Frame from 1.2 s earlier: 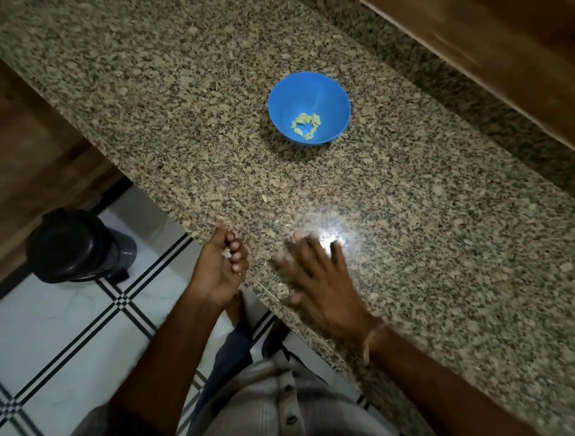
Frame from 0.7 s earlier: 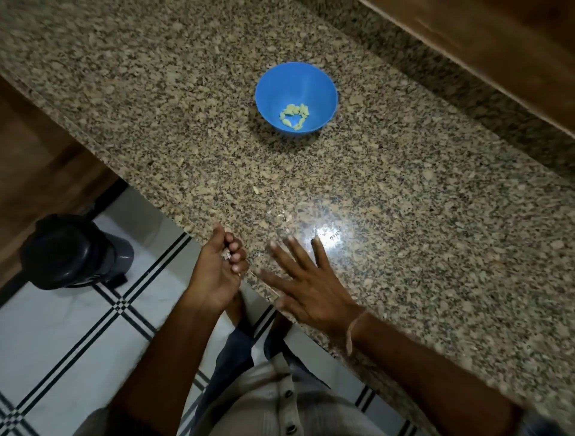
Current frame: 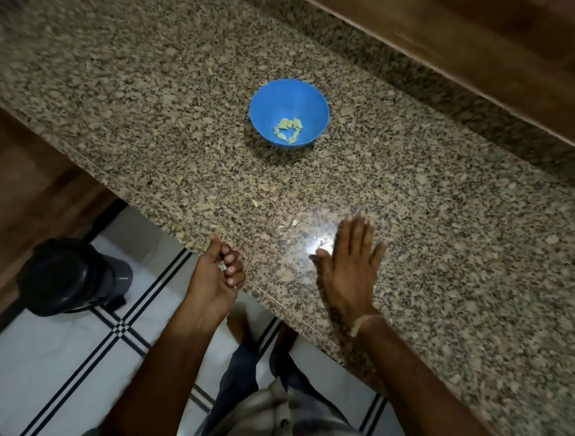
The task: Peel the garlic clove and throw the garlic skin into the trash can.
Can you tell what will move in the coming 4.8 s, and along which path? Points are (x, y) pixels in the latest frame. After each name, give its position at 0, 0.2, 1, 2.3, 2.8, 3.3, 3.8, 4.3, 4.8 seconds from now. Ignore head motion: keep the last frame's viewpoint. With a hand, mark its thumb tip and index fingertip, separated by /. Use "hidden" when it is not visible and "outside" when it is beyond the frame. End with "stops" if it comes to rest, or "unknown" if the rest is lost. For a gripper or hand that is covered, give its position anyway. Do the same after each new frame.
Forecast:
bunch of garlic skins: (222, 265) (227, 263) (244, 245) (263, 233) (266, 229) (233, 245) (236, 251) stops
small piece of garlic skin: (295, 222) (295, 222) (295, 222) (252, 222) (220, 230) hidden hidden hidden hidden
left hand: (215, 234)/(225, 252) (223, 232)/(232, 249) (251, 217)/(253, 234) (250, 212)/(258, 223) (253, 208)/(266, 221) (223, 218)/(232, 236) (226, 222)/(236, 242) stops
right hand: (320, 245)/(351, 220) (290, 237)/(320, 211) (328, 272)/(373, 256) (287, 226)/(287, 229) (272, 226)/(267, 223) (281, 245)/(312, 211) (304, 237)/(331, 206) (300, 257)/(321, 221) (275, 245)/(286, 210)

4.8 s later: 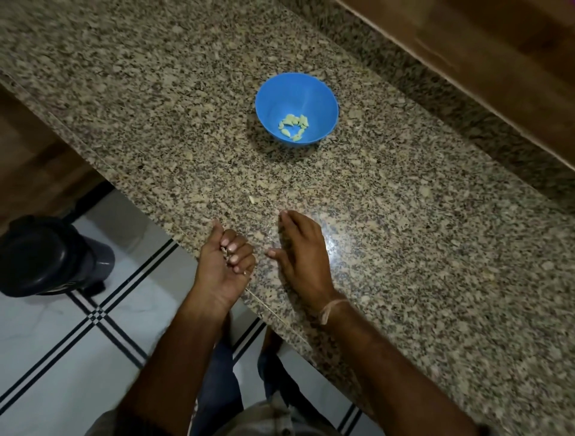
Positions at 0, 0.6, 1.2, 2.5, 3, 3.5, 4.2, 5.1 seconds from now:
left hand: (219, 220)/(226, 242) (217, 213)/(223, 235) (148, 211)/(139, 236) outside outside/(28, 255) outside/(1, 240) outside (251, 202)/(254, 194)
right hand: (270, 245)/(284, 210) (272, 230)/(268, 225) (185, 222)/(181, 233) outside (19, 253)/(33, 258) outside outside (290, 190)/(297, 184)

